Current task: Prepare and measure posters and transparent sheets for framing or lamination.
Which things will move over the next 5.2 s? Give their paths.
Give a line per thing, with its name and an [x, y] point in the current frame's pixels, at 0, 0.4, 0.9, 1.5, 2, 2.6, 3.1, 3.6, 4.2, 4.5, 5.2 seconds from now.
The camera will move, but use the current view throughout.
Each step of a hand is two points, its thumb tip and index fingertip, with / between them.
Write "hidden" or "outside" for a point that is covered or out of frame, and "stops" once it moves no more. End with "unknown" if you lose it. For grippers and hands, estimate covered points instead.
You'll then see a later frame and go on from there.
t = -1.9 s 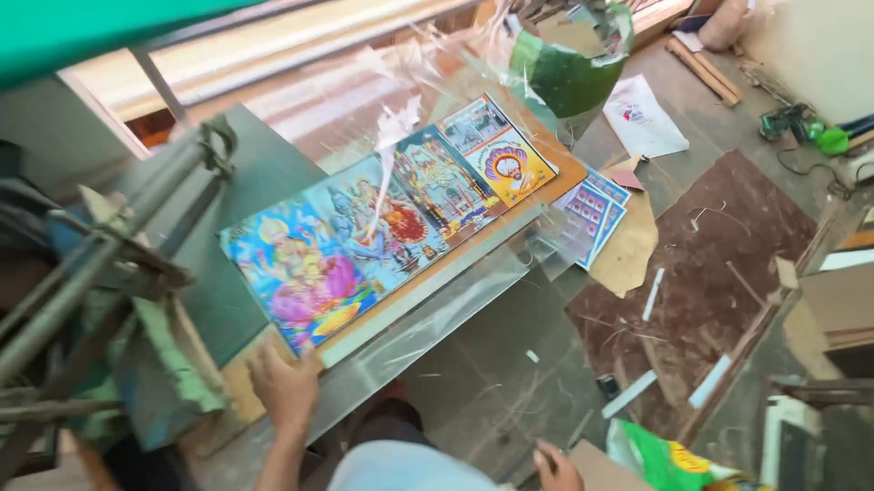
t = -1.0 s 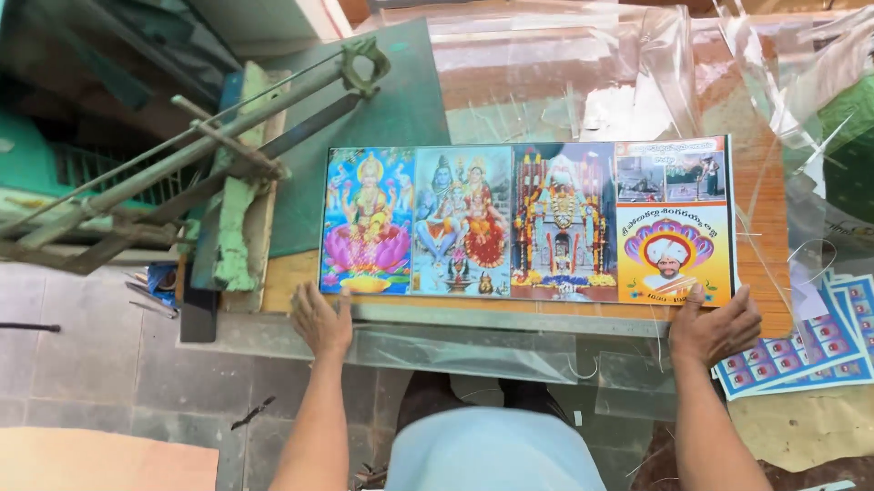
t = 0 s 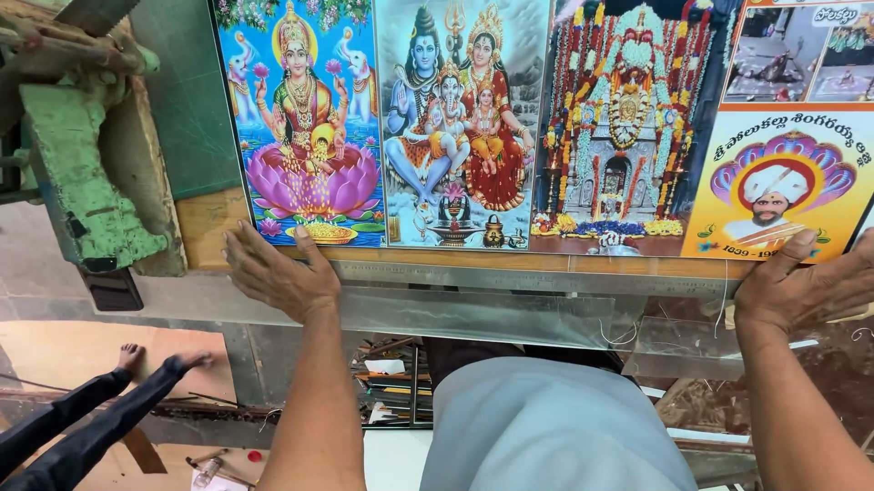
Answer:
long poster of Hindu deities with white back: [544, 125] [547, 133] [547, 137] [549, 127] [530, 188] [535, 200] [537, 195] [537, 195] [614, 212] [563, 186] [529, 212]
left hand: [297, 227]/[238, 223] [301, 229]/[248, 221] [300, 229]/[248, 219] [304, 226]/[248, 219] [336, 267]/[283, 256] [329, 274]/[273, 269] [332, 267]/[288, 269] [302, 260]/[257, 255] [510, 267]/[505, 251] [524, 289]/[538, 271] [520, 290]/[480, 249]
right hand: [801, 245]/[868, 236] [807, 242]/[869, 242] [808, 243]/[865, 241] [790, 230]/[851, 230] [766, 252]/[787, 249] [762, 264]/[777, 261] [736, 269]/[738, 268] [729, 272]/[731, 285] [755, 287]/[781, 273] [615, 295]/[610, 277] [612, 296]/[608, 281]

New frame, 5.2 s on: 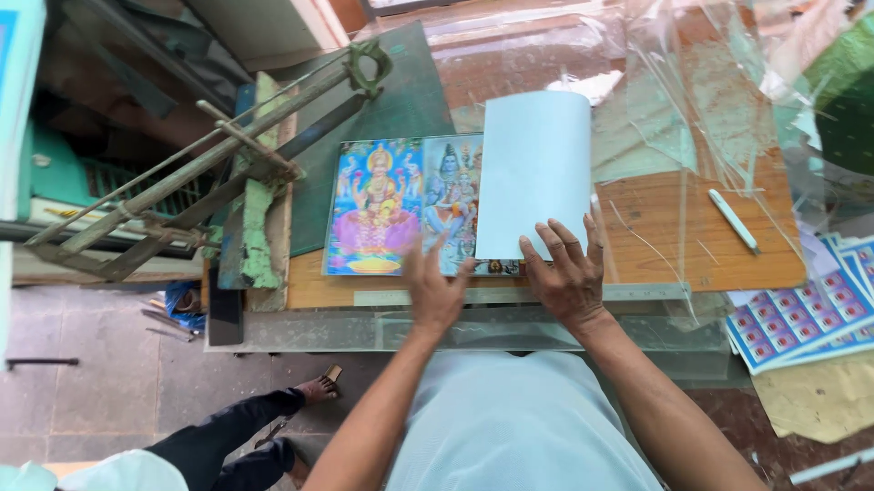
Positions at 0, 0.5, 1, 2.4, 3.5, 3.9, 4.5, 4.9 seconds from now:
long poster of Hindu deities with white back: [467, 198] [452, 191] [582, 254] [478, 192] [471, 197] [473, 194] [452, 193] [468, 199]
left hand: [466, 255]/[439, 230] [543, 224]/[531, 201] [691, 405]/[730, 395] [471, 301]/[466, 264] [461, 311]/[474, 279] [457, 310]/[465, 282] [455, 317]/[458, 292] [463, 319]/[465, 298]
right hand: [528, 254]/[523, 242] [601, 230]/[580, 212] [617, 269]/[619, 245] [534, 348]/[492, 281] [485, 336]/[478, 299] [498, 347]/[480, 302] [509, 321]/[490, 289] [518, 321]/[503, 295]

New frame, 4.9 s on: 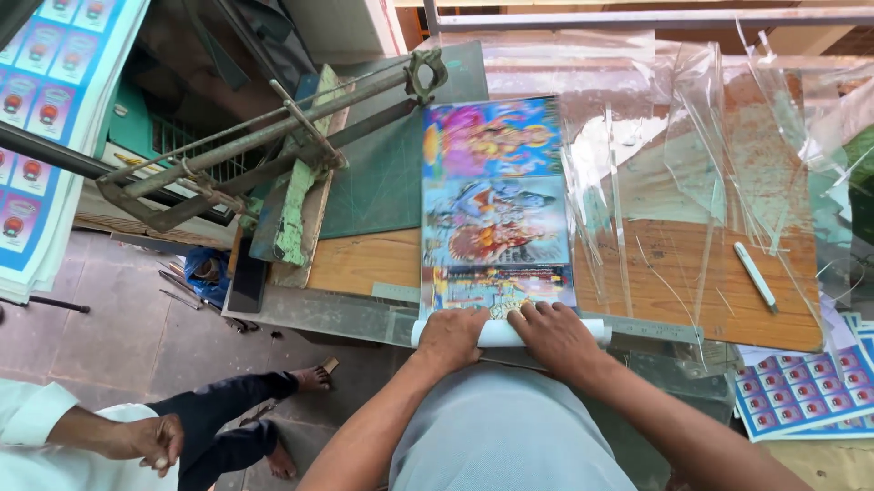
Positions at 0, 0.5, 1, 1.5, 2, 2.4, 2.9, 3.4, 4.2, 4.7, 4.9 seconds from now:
long poster of Hindu deities with white back: [497, 225] [481, 230] [500, 226] [506, 205] [497, 220] [510, 212] [496, 225] [474, 224] [463, 244] [436, 254] [442, 262]
left hand: [476, 343]/[481, 322] [468, 337]/[476, 318] [474, 318]/[485, 303] [466, 299]/[481, 276] [463, 319]/[485, 294] [469, 298]/[480, 277] [465, 306]/[466, 277] [453, 279]/[467, 262] [450, 274]/[453, 265] stops
right hand: [532, 352]/[520, 324] [521, 337]/[511, 309] [530, 347]/[529, 302] [632, 291]/[611, 254] [523, 322]/[516, 291] [527, 320]/[521, 287] [522, 309]/[518, 274] [492, 321]/[495, 283] [484, 321]/[484, 275] [483, 318]/[481, 276] [477, 317]/[483, 277]

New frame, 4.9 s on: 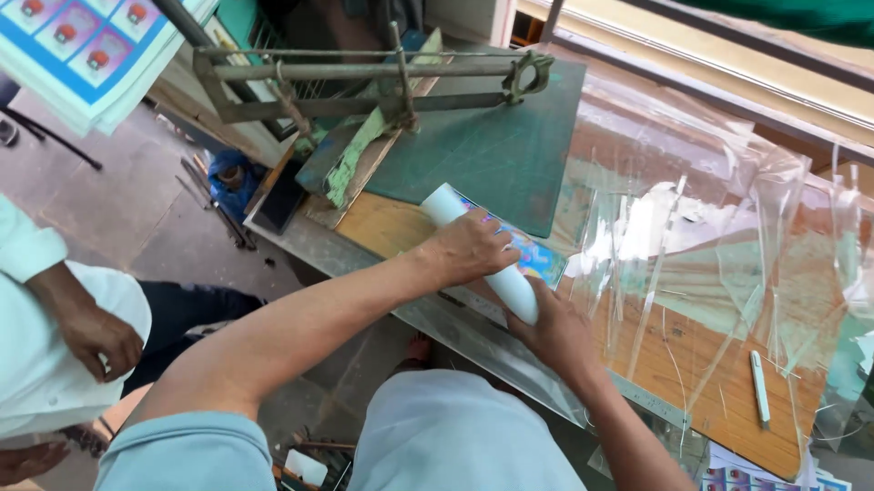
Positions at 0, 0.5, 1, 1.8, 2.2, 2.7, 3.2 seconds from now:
long poster of Hindu deities with white back: [489, 254] [485, 256] [473, 266] [465, 270] [496, 264] [572, 365] outside
left hand: [489, 268]/[499, 258] [490, 263]/[498, 253] [468, 279]/[483, 260] [463, 291]/[479, 265] [474, 287]/[501, 263] [534, 358]/[559, 355] [523, 468]/outside
right hand: [510, 316]/[525, 279] [516, 315]/[532, 281] [511, 314]/[525, 277] [513, 317]/[524, 279] [528, 314]/[546, 288] [604, 426]/[636, 403] outside

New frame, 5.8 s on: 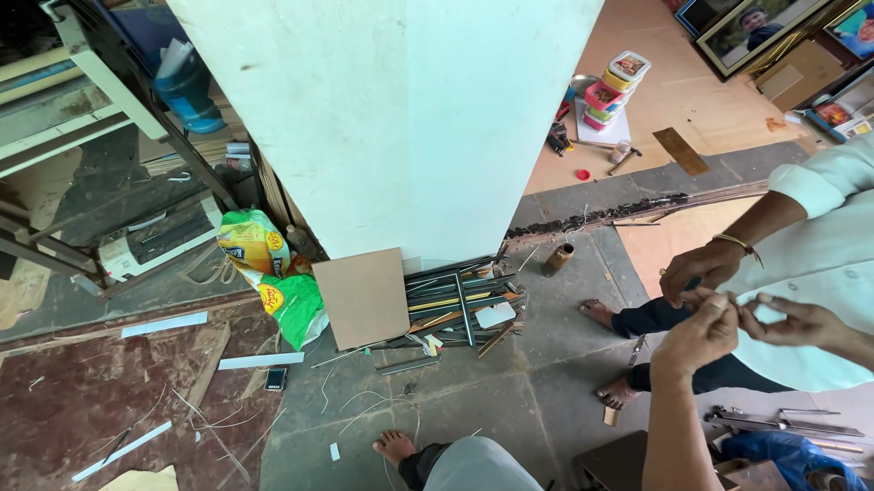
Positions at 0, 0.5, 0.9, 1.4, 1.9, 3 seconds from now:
long poster of Hindu deities with white back: hidden [272, 469] outside outside outside outside
right hand: [720, 295]/[695, 292] [376, 422]/[345, 347] outside/[254, 486] outside outside outside

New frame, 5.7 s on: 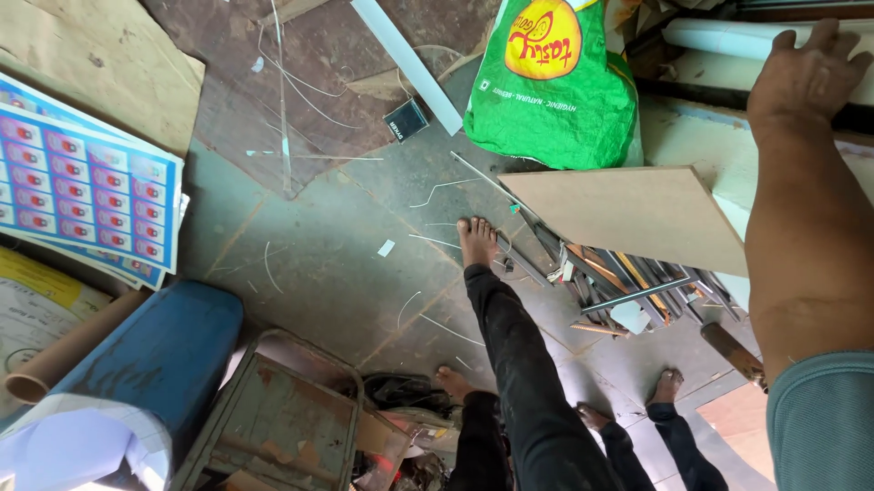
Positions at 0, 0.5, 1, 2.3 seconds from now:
long poster of Hindu deities with white back: [772, 44] [796, 129] [796, 129] hidden
right hand: [776, 82]/[801, 45] [713, 198]/[716, 147] [546, 440]/[532, 417] outside

